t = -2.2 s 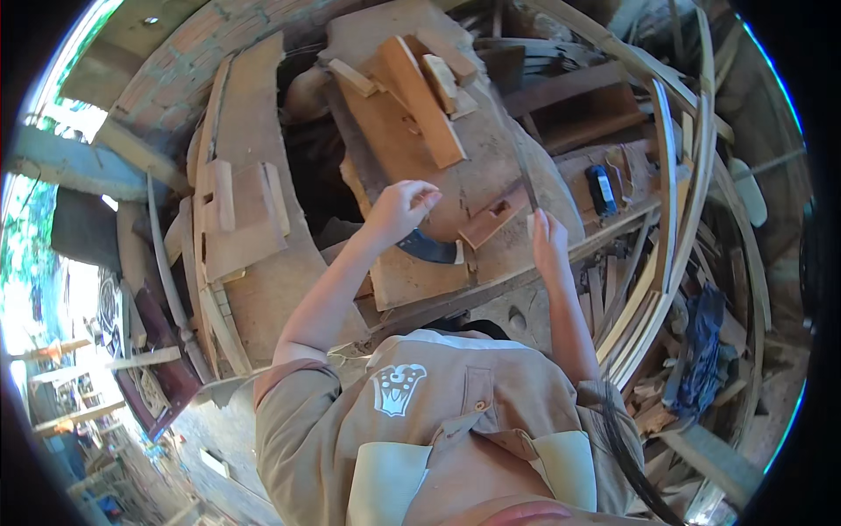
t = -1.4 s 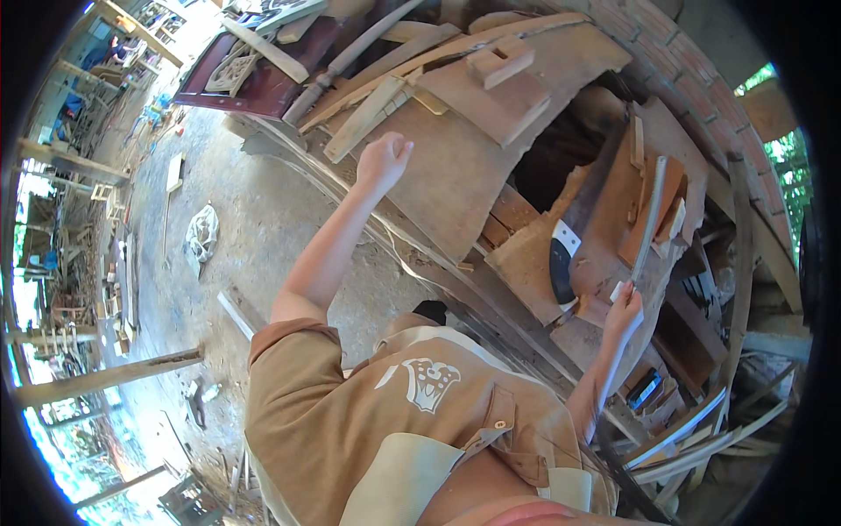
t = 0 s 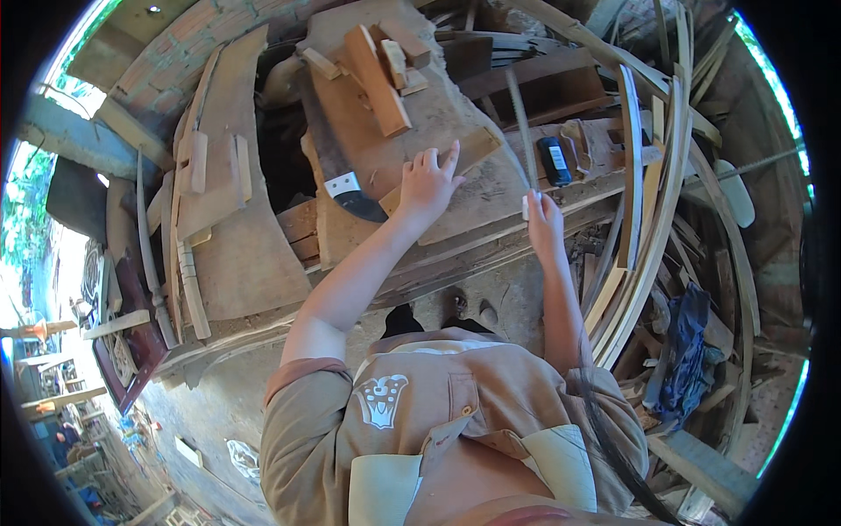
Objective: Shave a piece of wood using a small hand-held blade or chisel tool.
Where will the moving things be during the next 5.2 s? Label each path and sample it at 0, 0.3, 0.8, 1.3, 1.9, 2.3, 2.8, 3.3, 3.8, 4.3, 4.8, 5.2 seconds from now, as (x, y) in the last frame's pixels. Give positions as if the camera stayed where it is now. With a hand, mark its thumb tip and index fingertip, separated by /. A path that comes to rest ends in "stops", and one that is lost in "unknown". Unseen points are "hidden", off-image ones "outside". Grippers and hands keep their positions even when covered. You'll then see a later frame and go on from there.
long metal file: (523, 134) (501, 130) (469, 124) (460, 119) (468, 118) (463, 120) (504, 171) (462, 116) (502, 166) (464, 118) (502, 164) (464, 113)
flat light-brown wooden slat: (442, 171) (432, 169) (426, 176) (424, 179) (426, 174) stops
left hand: (460, 183)/(453, 148) (452, 175)/(451, 143) (471, 162)/(446, 143) (471, 158)/(446, 139) (472, 161)/(450, 140) (469, 161)/(447, 139) (472, 160)/(450, 138) stops
right hand: (530, 191)/(527, 204) (516, 188)/(520, 197) (503, 167)/(509, 175) (493, 168)/(499, 171) (494, 175)/(499, 176) (494, 172)/(499, 173) (540, 226)/(545, 227) (492, 156)/(493, 157) (538, 220)/(542, 222) (496, 156)/(497, 158) (538, 215)/(541, 217) (495, 157)/(498, 158)

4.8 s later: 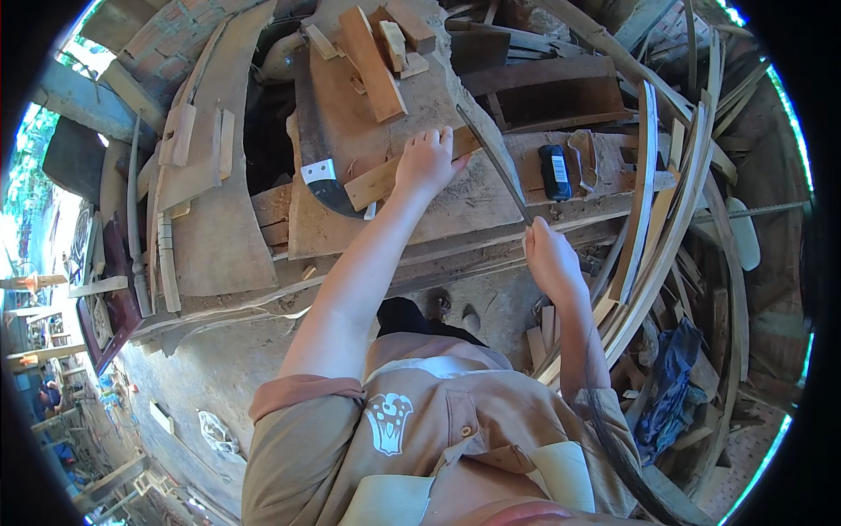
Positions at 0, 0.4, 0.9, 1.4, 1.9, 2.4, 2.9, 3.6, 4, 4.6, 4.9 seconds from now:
long metal file: (495, 167) (462, 107) (492, 162) (466, 118) (480, 139) (478, 138) (471, 128) (484, 148) (468, 118) (495, 166) (468, 119)
right hand: (527, 229)/(531, 231) (490, 159)/(494, 160) (522, 225)/(527, 227) (496, 173)/(500, 176) (511, 200)/(517, 204) (510, 200)/(515, 202) (504, 183)/(509, 186) (515, 216)/(520, 218) (498, 176)/(504, 178) (526, 234)/(532, 233) (501, 177)/(505, 180)

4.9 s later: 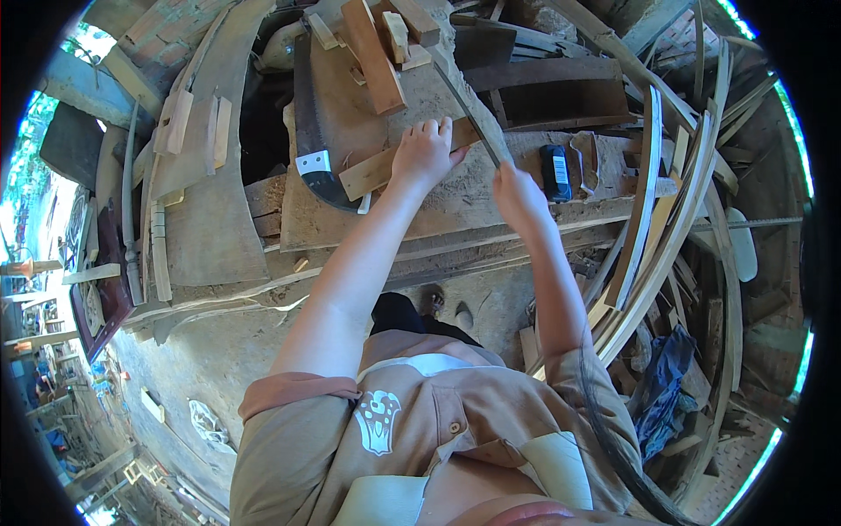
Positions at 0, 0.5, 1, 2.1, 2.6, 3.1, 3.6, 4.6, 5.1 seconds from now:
long metal file: (468, 116) (484, 146) (465, 106) (488, 153) (487, 173) (487, 173) (487, 173) (487, 173) (494, 173)
flat light-brown wooden slat: (407, 158) (405, 158) (411, 157) (413, 154) (420, 154) (429, 154) (425, 155) (410, 155) (406, 153)
right hand: (499, 176)/(503, 179) (515, 210)/(520, 214) (493, 157)/(498, 163) (506, 209)/(519, 214) outside/(648, 504) unknown

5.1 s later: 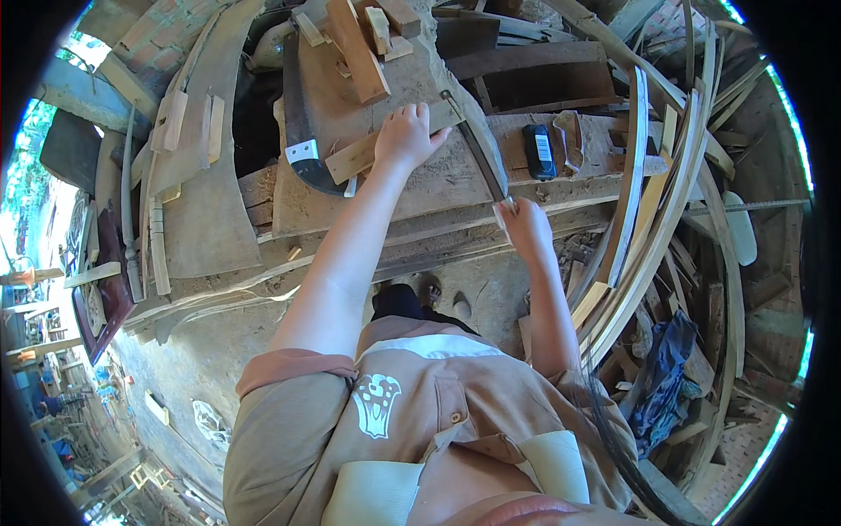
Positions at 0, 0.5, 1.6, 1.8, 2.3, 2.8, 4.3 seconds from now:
long metal file: (478, 154) (480, 98) (445, 88) (441, 88) (460, 116) (455, 103) (442, 86)
right hand: (499, 203)/(512, 205) (501, 162)/(511, 166) (477, 149)/(482, 154) (477, 147)/(481, 151) (505, 178)/(509, 182) (495, 153)/(500, 160) (476, 136)/(481, 141)

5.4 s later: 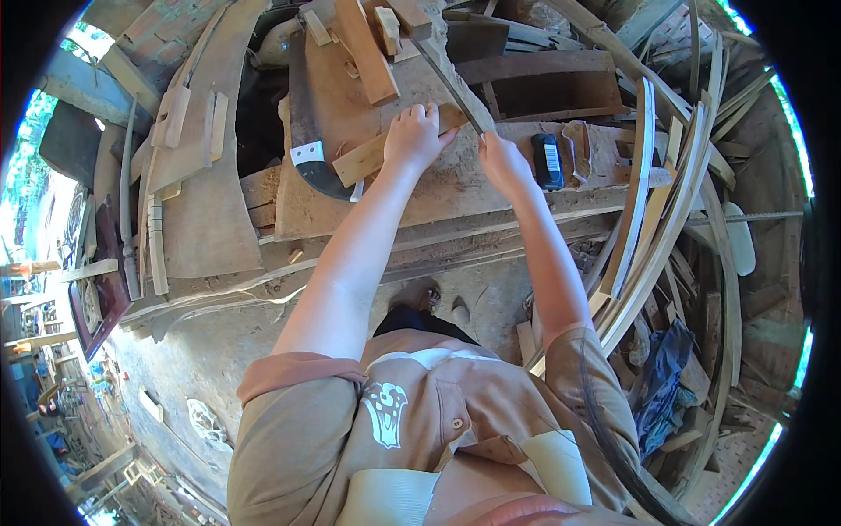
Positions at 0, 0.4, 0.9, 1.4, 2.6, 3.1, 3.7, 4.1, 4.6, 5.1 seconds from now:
long metal file: (451, 91) (490, 150) (467, 112) (455, 91) (449, 84) (453, 88) (499, 153) (449, 88) (481, 130) (459, 102)
right hand: (482, 142)/(486, 146) (522, 217)/(529, 221) (504, 167)/(508, 171) (488, 142)/(491, 144) (475, 130)/(482, 136) (483, 140)/(488, 143) (534, 217)/(544, 226) (485, 134)/(488, 142) (515, 191)/(523, 198) (495, 155)/(497, 160)

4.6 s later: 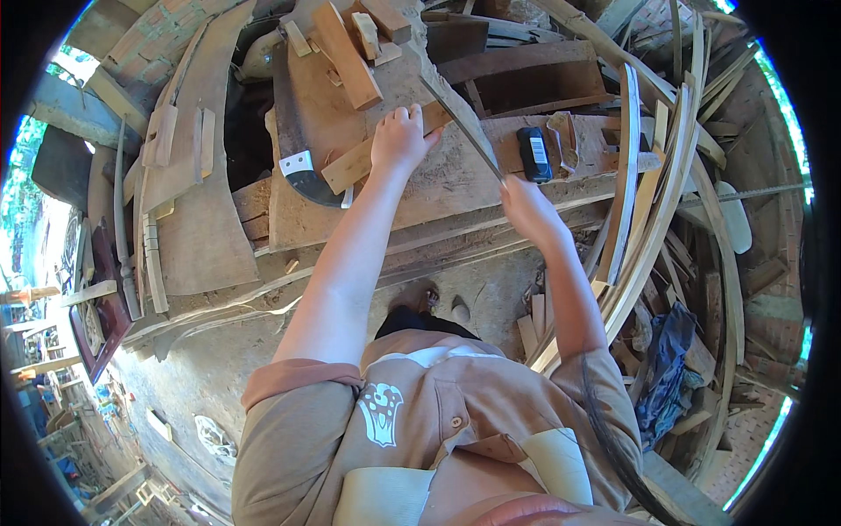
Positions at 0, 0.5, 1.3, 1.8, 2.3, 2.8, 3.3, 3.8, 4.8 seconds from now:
long metal file: (463, 129) (440, 103) (428, 85) (424, 82) (436, 95) (459, 127) (418, 81) (467, 139) (437, 93)
right hand: (500, 186)/(509, 193) (478, 152)/(481, 158) (459, 132)/(463, 134) (457, 126)/(461, 130) (471, 146)/(477, 151) (498, 183)/(505, 191) (452, 125)/(459, 131) (506, 196)/(511, 202) (468, 141)/(470, 149)

